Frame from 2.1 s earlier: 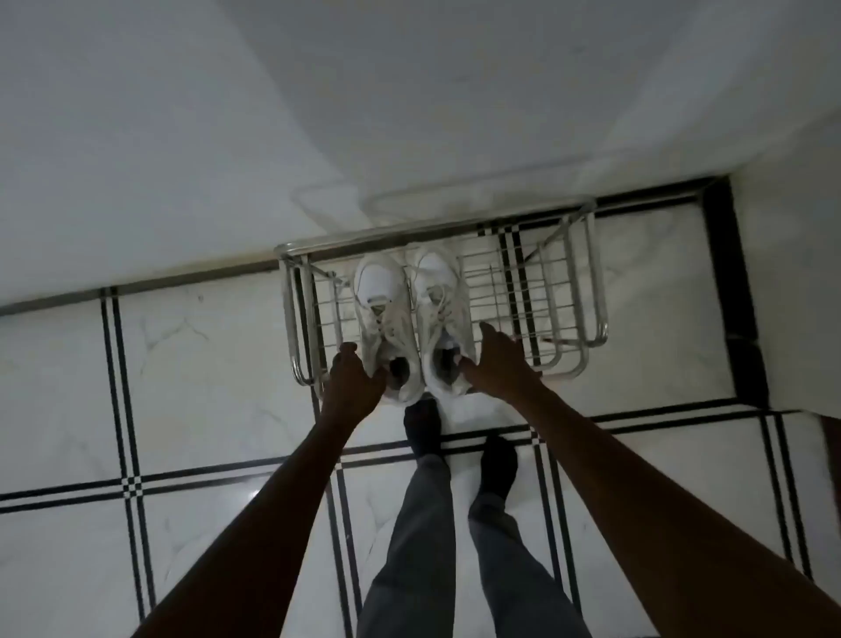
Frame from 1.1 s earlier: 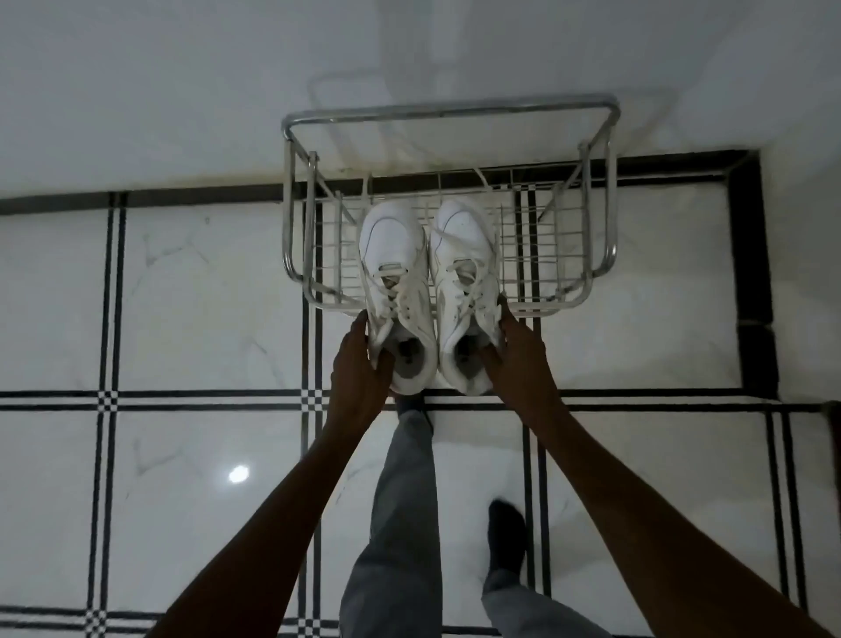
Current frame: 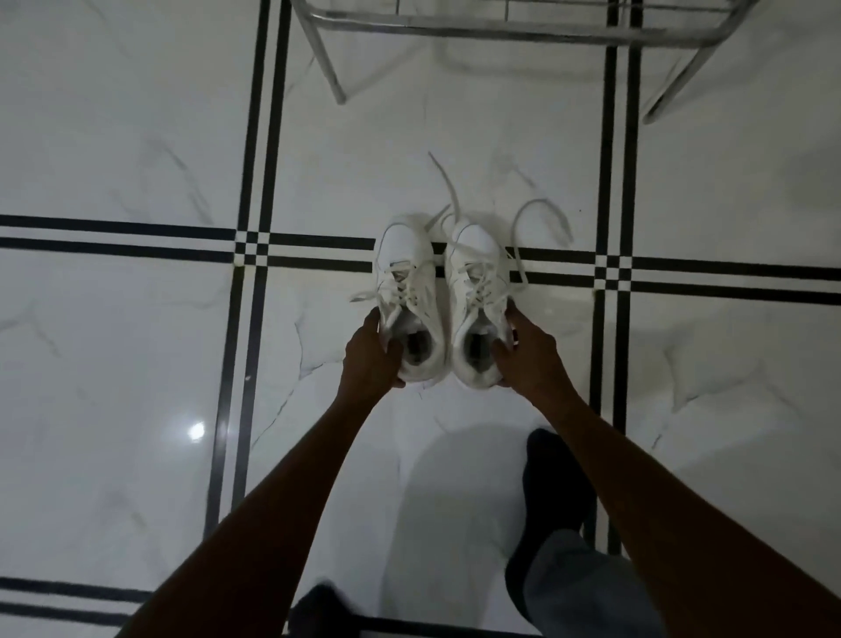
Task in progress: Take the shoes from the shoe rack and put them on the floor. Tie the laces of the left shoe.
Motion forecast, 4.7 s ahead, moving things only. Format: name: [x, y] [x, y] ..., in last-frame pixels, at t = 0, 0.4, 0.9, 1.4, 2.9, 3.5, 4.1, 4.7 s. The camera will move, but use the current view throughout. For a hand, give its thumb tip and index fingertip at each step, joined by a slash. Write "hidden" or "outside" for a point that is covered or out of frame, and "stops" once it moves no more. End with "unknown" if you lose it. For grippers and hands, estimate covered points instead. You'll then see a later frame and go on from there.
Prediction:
white left sneaker: [409, 301] [405, 308] [406, 309] [388, 329] [386, 328] [390, 331] [385, 333] [374, 350]
left hand: [394, 340]/[379, 310] [368, 272]/[385, 299] [360, 274]/[373, 279] [316, 267]/[336, 258] [370, 306]/[365, 312] [361, 301]/[350, 303] [355, 294]/[351, 307] [334, 256]/[358, 265]
right hand: [489, 342]/[502, 306] [414, 298]/[423, 300] [428, 274]/[426, 269] [414, 273]/[407, 271] [394, 299]/[401, 304] [419, 283]/[427, 290] [409, 289]/[415, 300] [338, 303]/[347, 312]

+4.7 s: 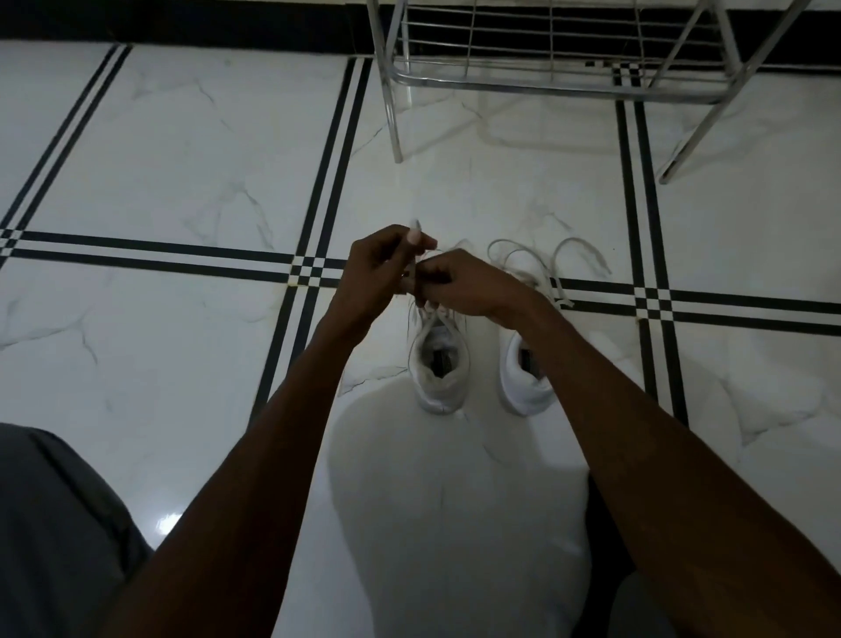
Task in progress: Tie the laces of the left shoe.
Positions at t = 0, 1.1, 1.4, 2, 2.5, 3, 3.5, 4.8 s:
left hand: [414, 232]/[430, 251] [377, 267]/[387, 276] [346, 305]/[351, 312] [420, 313]/[420, 309] [388, 330]/[407, 323] [401, 321]/[407, 326] [396, 333]/[409, 330] [417, 283]/[431, 268]
right hand: [409, 283]/[412, 300] [460, 263]/[462, 281] [491, 297]/[504, 302] [461, 309]/[455, 308] [472, 316]/[463, 318] [472, 328]/[468, 330] [473, 324]/[469, 327] [446, 284]/[454, 280]

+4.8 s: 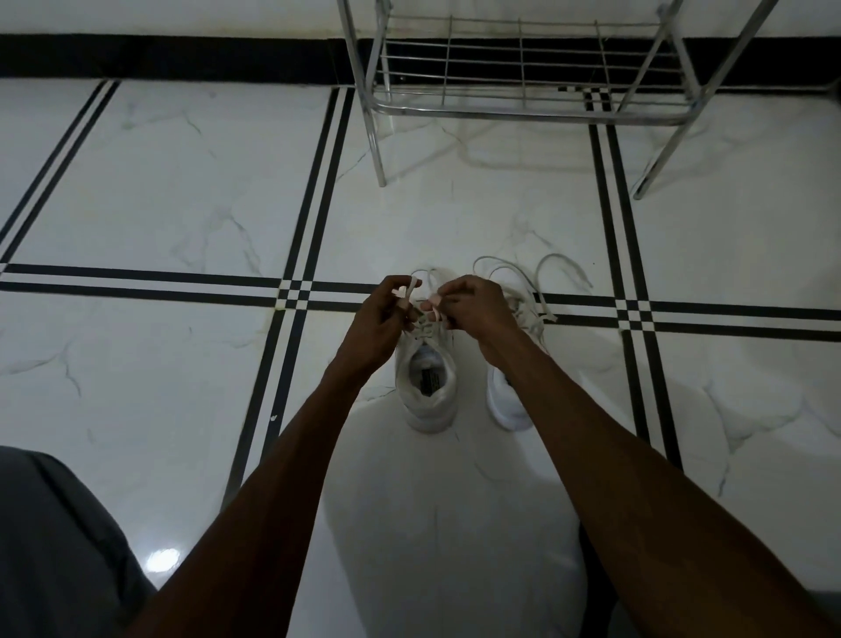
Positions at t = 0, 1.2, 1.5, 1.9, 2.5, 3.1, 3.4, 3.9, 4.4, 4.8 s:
left hand: [404, 301]/[417, 286] [402, 303]/[399, 285] [414, 312]/[419, 288] [377, 335]/[383, 330] [357, 349]/[369, 336] [392, 334]/[387, 331] [384, 333]/[381, 328] [397, 342]/[403, 325] [365, 353]/[387, 343] [366, 352]/[385, 344]
right hand: [432, 301]/[440, 296] [433, 313]/[428, 312] [423, 305]/[434, 301] [475, 313]/[492, 323] [480, 320]/[494, 323] [400, 348]/[414, 333] [430, 310]/[433, 310] [458, 333]/[446, 310] [473, 330]/[466, 338] [477, 335]/[471, 349]

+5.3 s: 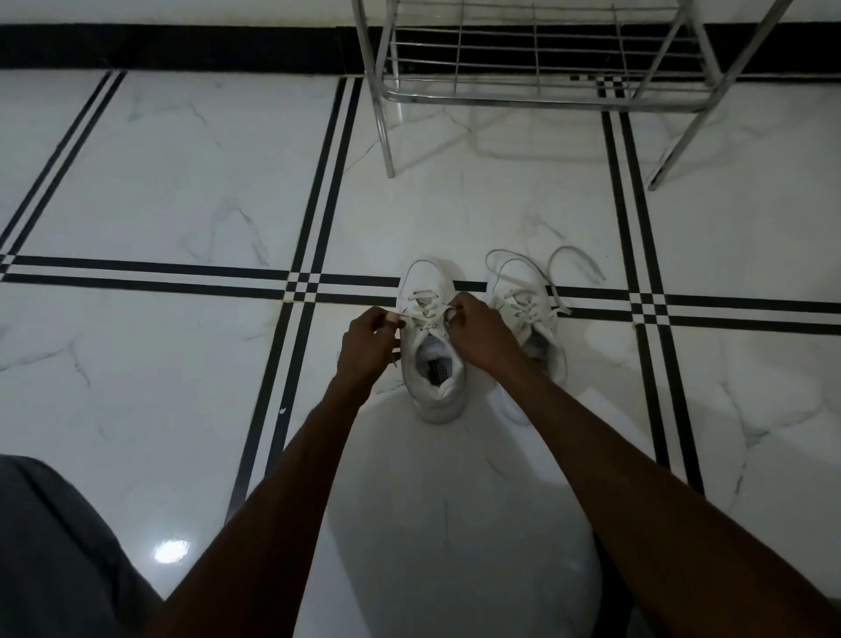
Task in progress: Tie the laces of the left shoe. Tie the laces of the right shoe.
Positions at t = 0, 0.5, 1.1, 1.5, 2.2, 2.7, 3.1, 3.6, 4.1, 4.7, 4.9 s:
white left sneaker: [430, 339] [411, 337] [486, 335] stops
white right sneaker: [528, 333] [528, 333] [565, 341] [567, 340] [540, 336] [560, 332] [562, 335] [554, 336] [559, 332] [530, 344] [532, 342]
left hand: [390, 317]/[401, 325] [380, 298]/[371, 295] [539, 325]/[521, 315] [504, 316]/[497, 321] [483, 308]/[479, 310] [495, 238]/[500, 254] [498, 257]/[513, 287] [510, 271]/[507, 246] [446, 236]/[460, 269] [410, 260]/[411, 285] [441, 277]/[425, 249]
right hand: [452, 313]/[451, 318] [443, 313]/[447, 304] [554, 311]/[548, 321] [537, 313]/[541, 319] [527, 305]/[531, 310] [511, 280]/[500, 280] [506, 284]/[513, 294] [519, 282]/[530, 272] [539, 266]/[532, 277] [569, 324]/[574, 340] [552, 316]/[585, 313]

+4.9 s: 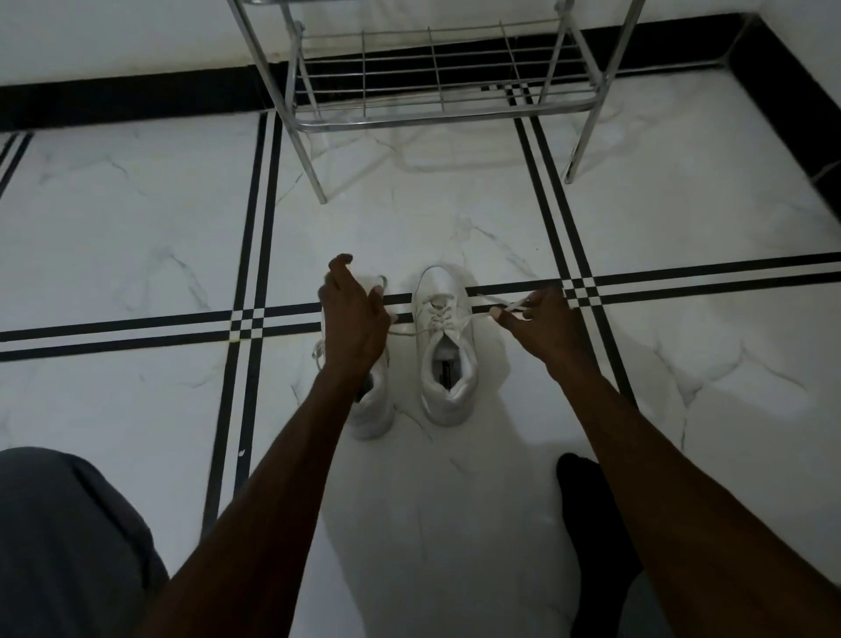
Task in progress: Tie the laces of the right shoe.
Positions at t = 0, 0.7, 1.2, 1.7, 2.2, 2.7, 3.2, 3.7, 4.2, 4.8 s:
left hand: [377, 292]/[357, 268] [416, 314]/[435, 313] [410, 318]/[419, 325] [403, 343]/[414, 342] [403, 345]/[412, 345] [424, 323]/[424, 337] [425, 328]/[428, 331] [409, 299]/[426, 315] [420, 267]/[434, 282] [436, 284]/[431, 286]
right hand: [490, 313]/[520, 305] [469, 327]/[451, 317] [466, 325]/[462, 325] [478, 325]/[467, 327] [496, 332]/[483, 333] [488, 317]/[486, 323] [496, 328]/[488, 327] [492, 275]/[482, 295] [467, 281]/[455, 260] [456, 276]/[465, 279]

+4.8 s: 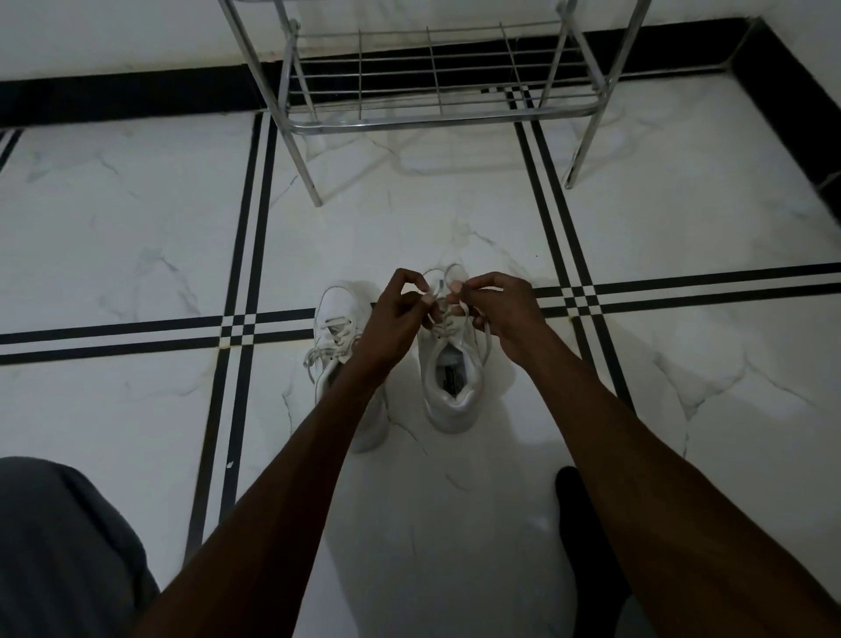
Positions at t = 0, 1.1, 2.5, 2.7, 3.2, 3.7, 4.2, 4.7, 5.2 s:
white left sneaker: [340, 358] [340, 358] [340, 358] [340, 358] [340, 358] [340, 358] [340, 358] [340, 358] [357, 365]
left hand: [431, 293]/[426, 295] [435, 307]/[434, 310] [386, 330]/[391, 331] [399, 314]/[400, 312] [396, 328]/[396, 330] [394, 337]/[396, 319] [409, 333]/[419, 335] [397, 353]/[412, 345] [373, 309]/[366, 305]
right hand: [452, 285]/[461, 288] [450, 310]/[448, 303] [504, 330]/[514, 333] [501, 337]/[513, 333] [524, 333]/[524, 328] [504, 340]/[508, 310] [477, 332]/[465, 328] [492, 331]/[478, 342] [445, 365]/[456, 322]

